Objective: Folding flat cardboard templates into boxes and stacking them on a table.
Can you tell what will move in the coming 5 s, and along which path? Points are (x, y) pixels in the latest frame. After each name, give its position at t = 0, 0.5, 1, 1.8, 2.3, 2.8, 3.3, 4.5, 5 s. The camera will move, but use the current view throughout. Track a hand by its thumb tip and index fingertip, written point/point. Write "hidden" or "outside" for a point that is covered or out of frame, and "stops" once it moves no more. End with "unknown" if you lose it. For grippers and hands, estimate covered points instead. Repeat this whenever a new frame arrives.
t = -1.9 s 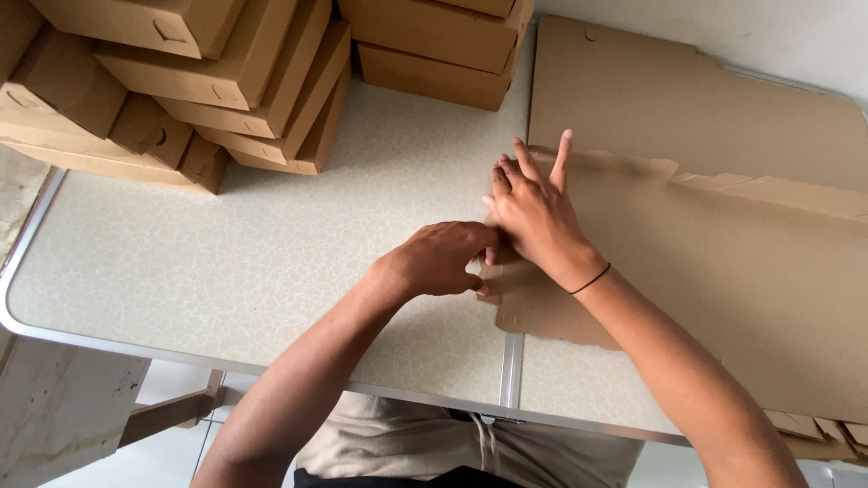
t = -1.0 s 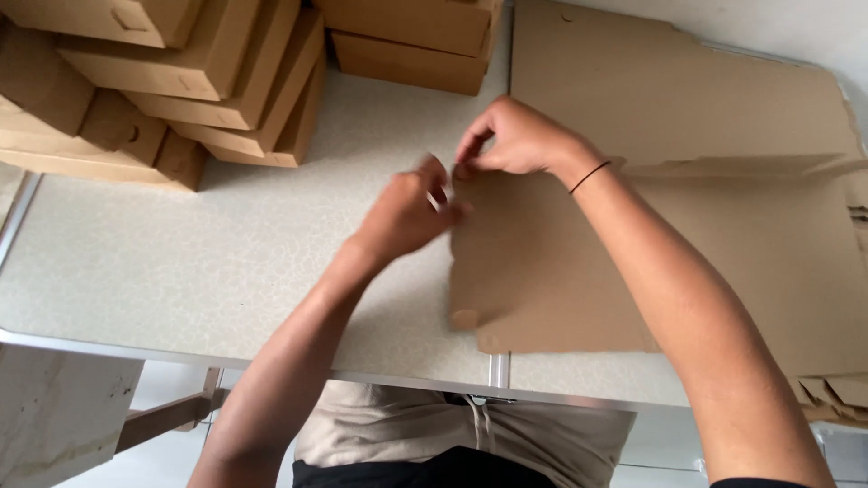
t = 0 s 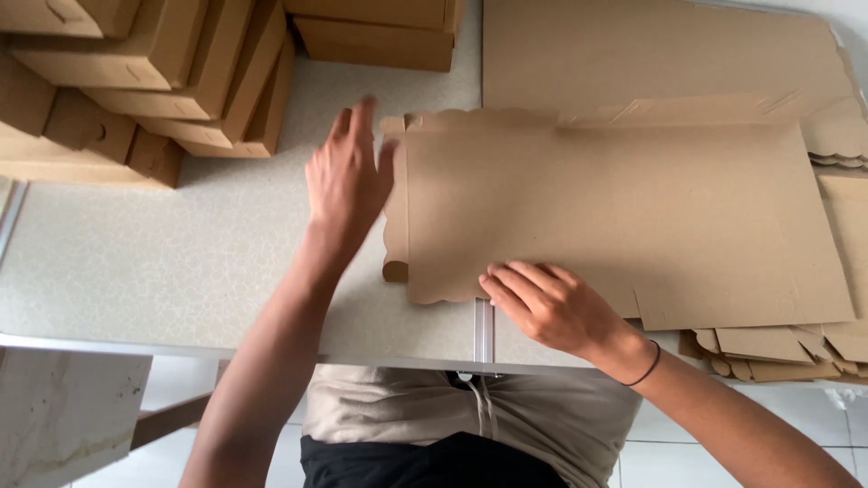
brown cardboard box template with scalloped edges: (608, 214) (600, 210) (593, 207) (591, 206) (599, 199) (608, 205) (609, 206) (606, 206) (587, 211)
left hand: (398, 152)/(378, 113) (438, 288)/(424, 287) (433, 290)/(429, 288) (468, 300)/(475, 288) (546, 287)/(548, 280) (549, 285)/(551, 281) (553, 282)/(553, 280) (528, 280)/(525, 295) (440, 269)/(443, 294)
right hand: (494, 299)/(487, 280) (520, 301)/(511, 276) (551, 292)/(532, 271) (565, 301)/(567, 285) (570, 306)/(579, 286) (575, 304)/(576, 291) (572, 305)/(576, 285) (571, 306)/(576, 283) (539, 289)/(540, 282)

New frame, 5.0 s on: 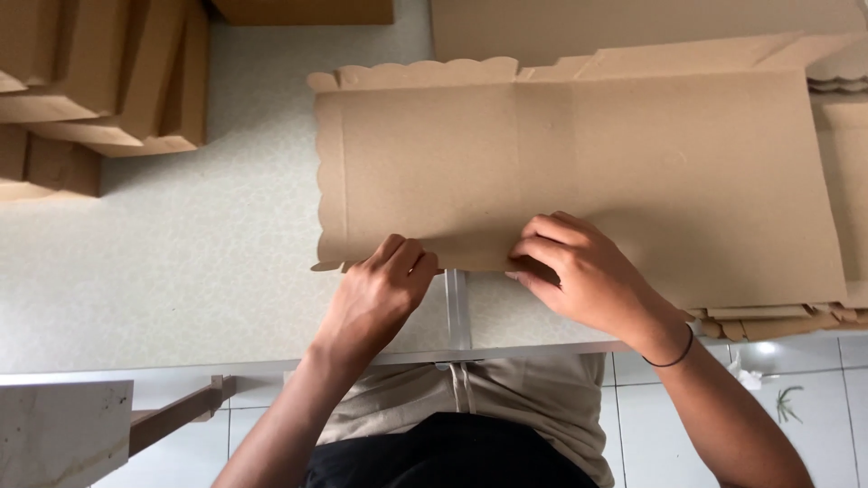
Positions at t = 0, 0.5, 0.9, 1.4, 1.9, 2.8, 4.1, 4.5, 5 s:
brown cardboard box template with scalloped edges: (563, 176) (558, 169) (562, 176) (570, 173) (579, 179) (579, 184) (562, 168) (551, 169) (548, 154)
left hand: (405, 256)/(410, 283) (434, 238)/(432, 236) (454, 260)/(470, 237) (483, 279)/(485, 204) (462, 295)/(458, 209) (452, 290)/(442, 208) (429, 270)/(384, 190) (495, 264)/(490, 240) (503, 240)/(500, 210)
right hand: (516, 266)/(517, 259) (509, 241)/(512, 237) (505, 238)/(507, 221) (501, 242)/(493, 203) (496, 241)/(493, 215) (474, 299)/(487, 229) (515, 302)/(527, 232) (542, 268)/(520, 247) (535, 239)/(537, 196)

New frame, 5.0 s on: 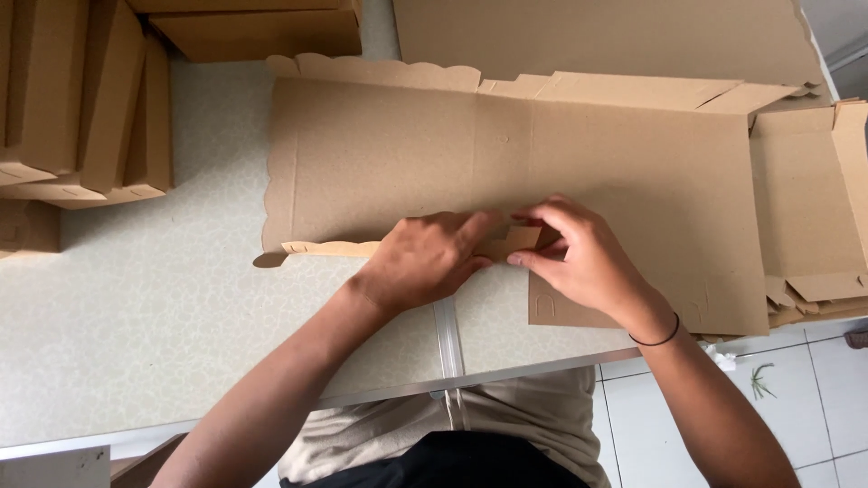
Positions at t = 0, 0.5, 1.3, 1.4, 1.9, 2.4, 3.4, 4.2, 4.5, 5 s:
brown cardboard box template with scalloped edges: (522, 176) (518, 173) (505, 171) (497, 173) (477, 170) (478, 157) (473, 157) (476, 151) (463, 160) (458, 158)
left hand: (485, 262)/(481, 234) (474, 247)/(471, 253) (467, 254)/(458, 249) (461, 264)/(446, 254) (528, 326)/(531, 278) (532, 237)/(527, 232) (574, 315)/(590, 223) (577, 330)/(561, 235) (576, 341)/(549, 236) (581, 330)/(558, 231)
right hand: (517, 259)/(515, 217) (511, 253)/(518, 197) (581, 335)/(575, 249) (594, 342)/(592, 262) (567, 310)/(559, 284) (628, 266)/(627, 238) (568, 302)/(581, 248) (568, 310)/(579, 245) (576, 316)/(595, 256) (628, 293)/(645, 237)

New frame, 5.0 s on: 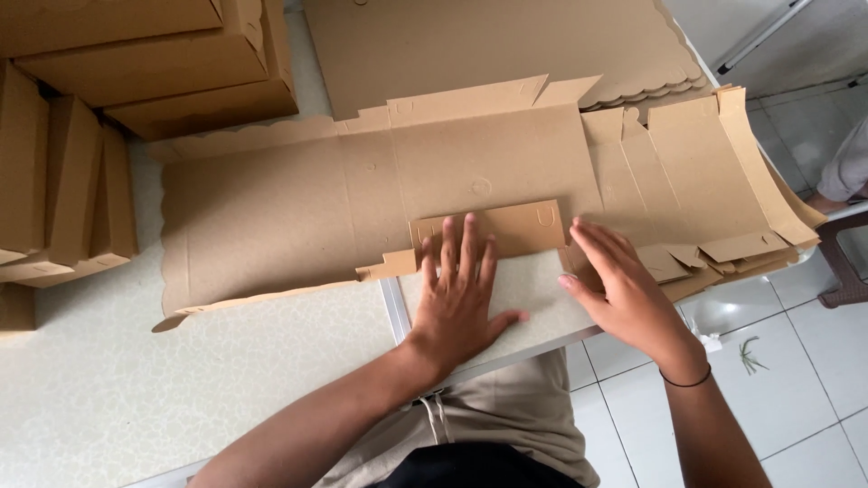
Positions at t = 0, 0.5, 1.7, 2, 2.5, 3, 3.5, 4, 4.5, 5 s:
brown cardboard box template with scalloped edges: (393, 190) (374, 199) (372, 197) (374, 196) (376, 194) (377, 194) (438, 216) (586, 234) (478, 158) (472, 142)
left hand: (529, 325)/(493, 240) (505, 262)/(503, 228) (545, 311)/(561, 264) (544, 311)/(554, 255) (550, 310)/(558, 252) (542, 299)/(552, 242) (543, 307)/(571, 286) (626, 428)/(680, 419) (326, 249)/(386, 238) (433, 354)/(436, 269)
right hand: (561, 283)/(566, 232) (569, 314)/(553, 272) (565, 240)/(567, 206) (564, 237)/(567, 207) (560, 269)/(563, 226) (558, 274)/(580, 229) (637, 350)/(632, 339) unknown

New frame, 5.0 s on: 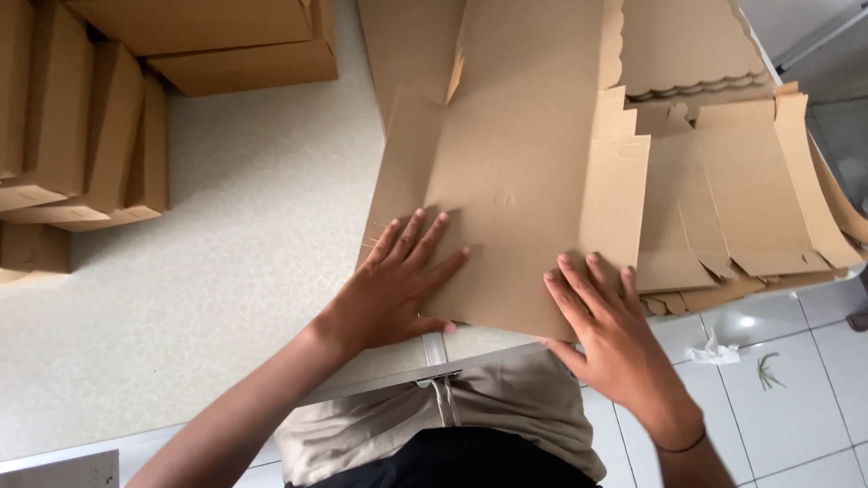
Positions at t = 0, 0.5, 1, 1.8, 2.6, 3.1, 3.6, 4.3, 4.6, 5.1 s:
brown cardboard box template with scalloped edges: (518, 122) (522, 112) (527, 107) (524, 110) (523, 104) (532, 90) (535, 113) (556, 126) (560, 94) (572, 63)
left hand: (456, 337)/(467, 252) (450, 271)/(434, 268) (454, 235)/(539, 227) (494, 252)/(506, 207) (506, 213)/(502, 150) (492, 159)/(470, 107) (374, 182)/(449, 150) (412, 140)/(381, 173) (452, 126)/(440, 115) (474, 97)/(452, 60)
right hand: (549, 345)/(551, 278) (585, 292)/(583, 293) (587, 261)/(570, 240) (491, 258)/(510, 207) (535, 212)/(559, 149) (557, 190)/(576, 140) (633, 229)/(596, 179) (658, 195)/(658, 209) (640, 166)/(638, 159) (637, 144)/(643, 126)

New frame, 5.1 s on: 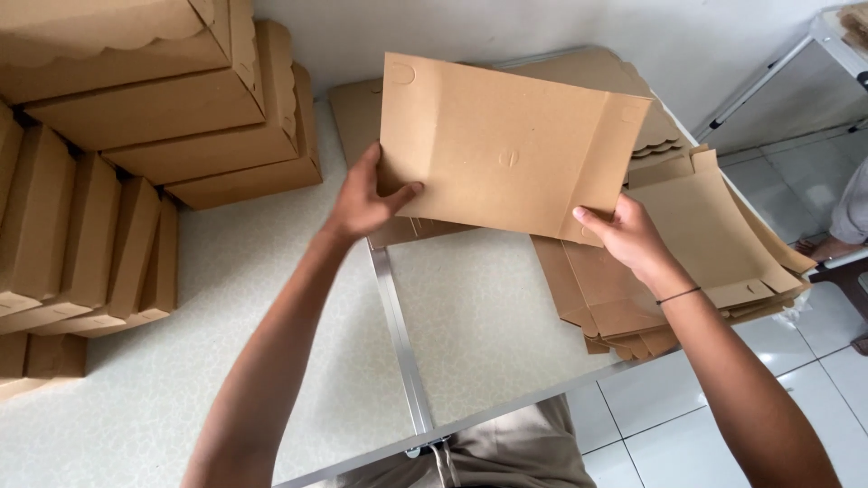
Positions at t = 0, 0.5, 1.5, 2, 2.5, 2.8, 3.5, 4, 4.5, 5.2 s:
brown cardboard box template with scalloped edges: (505, 156) (498, 154) (491, 167) (486, 161) (482, 167) (486, 158) (489, 168) (474, 196) (499, 129) (449, 116)
left hand: (428, 190)/(408, 163) (421, 153)/(408, 149) (460, 230)/(489, 178) (461, 233)/(492, 183) (463, 232)/(490, 189) (460, 231)/(484, 189) (462, 226)/(483, 200) (412, 243)/(430, 215) (367, 188)/(386, 176) (471, 226)/(436, 175)
right hand: (572, 211)/(576, 196) (568, 208)/(597, 186) (487, 132)/(505, 92) (470, 85)/(506, 87) (472, 111)/(487, 96) (477, 224)/(475, 165) (510, 231)/(507, 194) (616, 176)/(624, 130) (612, 168)/(674, 107) (511, 244)/(517, 248)

